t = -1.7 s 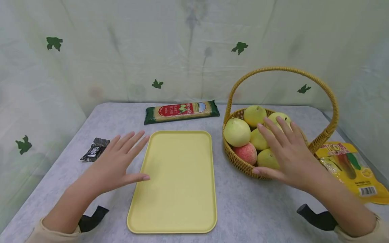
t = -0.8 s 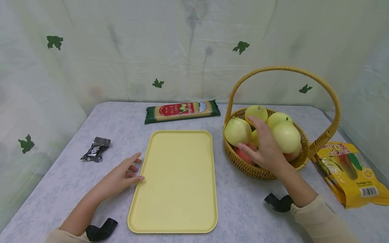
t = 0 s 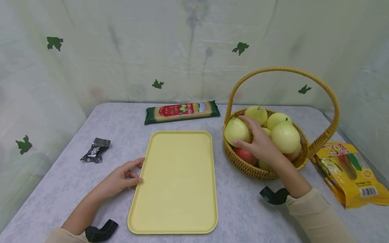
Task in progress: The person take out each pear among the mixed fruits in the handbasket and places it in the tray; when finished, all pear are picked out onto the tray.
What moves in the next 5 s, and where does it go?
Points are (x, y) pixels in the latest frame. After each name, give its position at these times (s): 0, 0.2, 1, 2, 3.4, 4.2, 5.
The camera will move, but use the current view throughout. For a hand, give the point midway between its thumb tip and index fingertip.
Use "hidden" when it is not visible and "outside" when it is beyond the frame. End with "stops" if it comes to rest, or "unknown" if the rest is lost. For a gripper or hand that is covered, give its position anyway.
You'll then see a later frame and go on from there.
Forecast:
pale green pear: (237, 132) (237, 132) (198, 130) (173, 137) stops
right hand: (230, 128) (229, 128) (191, 127) (168, 134) (267, 128) (277, 122) (280, 128)

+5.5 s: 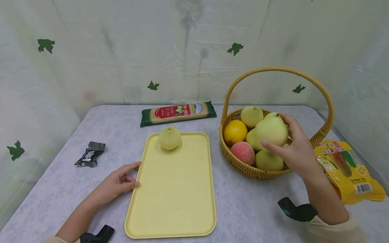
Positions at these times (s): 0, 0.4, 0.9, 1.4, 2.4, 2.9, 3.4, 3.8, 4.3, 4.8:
pale green pear: (271, 132) (228, 133) (197, 140) (193, 140) (191, 136) stops
right hand: (265, 127) (221, 131) (189, 137) (186, 137) (188, 132) (220, 115) (236, 103) (239, 104) (240, 109) (241, 113)

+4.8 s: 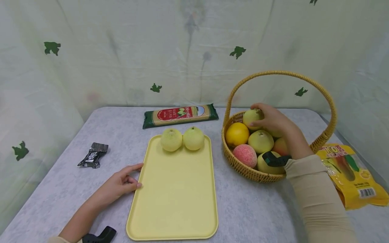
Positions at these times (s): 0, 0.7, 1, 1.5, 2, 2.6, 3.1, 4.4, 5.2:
pale green pear: (253, 119) (253, 118) (253, 116) (239, 121) (191, 144) (177, 159) (173, 162) stops
right hand: (243, 116) (243, 115) (243, 113) (229, 118) (181, 141) (168, 156) (165, 158) (243, 135) (269, 124)

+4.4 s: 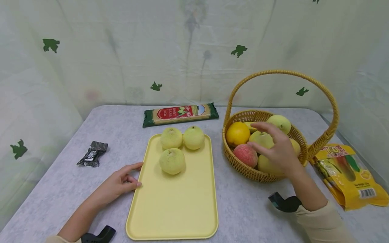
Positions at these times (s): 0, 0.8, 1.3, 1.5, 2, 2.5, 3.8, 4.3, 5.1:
pale green pear: (279, 124) (279, 124) (276, 126) (275, 125) (275, 125) (278, 122) (199, 160) stops
right hand: (244, 135) (270, 124) (271, 123) (271, 120) (268, 119) (272, 116) (191, 156) (201, 149) (249, 134)

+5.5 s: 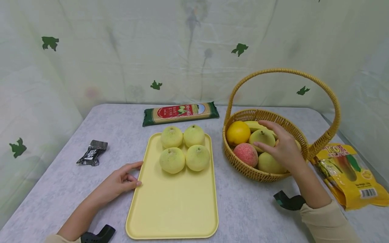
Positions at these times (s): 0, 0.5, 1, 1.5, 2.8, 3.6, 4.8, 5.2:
pale green pear: (262, 140) (262, 140) (261, 140) (260, 140) (199, 174) (171, 193) stops
right hand: (251, 133) (253, 133) (254, 134) (253, 137) (191, 171) (161, 189) (260, 155) (265, 155)

